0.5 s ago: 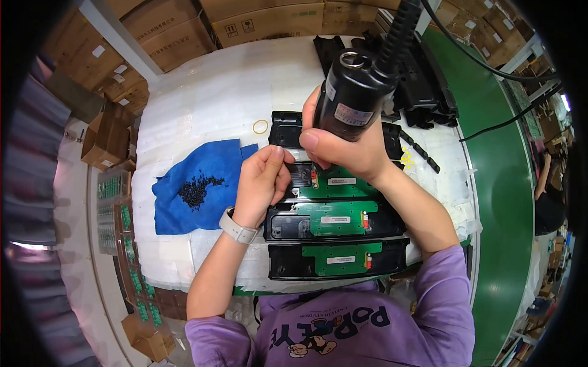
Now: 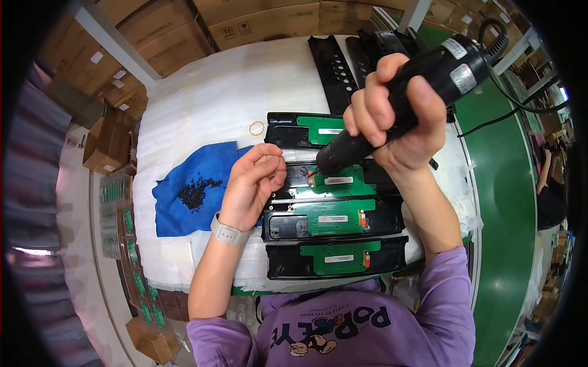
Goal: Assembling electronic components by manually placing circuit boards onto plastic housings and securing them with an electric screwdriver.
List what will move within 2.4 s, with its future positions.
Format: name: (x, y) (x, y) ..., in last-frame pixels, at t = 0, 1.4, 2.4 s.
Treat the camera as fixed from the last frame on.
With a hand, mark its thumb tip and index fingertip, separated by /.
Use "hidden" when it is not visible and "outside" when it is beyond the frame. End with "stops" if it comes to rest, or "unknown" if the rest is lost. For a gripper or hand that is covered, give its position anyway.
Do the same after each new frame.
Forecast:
black electric screwdriver: (406, 101) (383, 117) (405, 123)
right hand: (417, 79)/(385, 71) (340, 147)/(334, 124) (430, 113)/(384, 94)

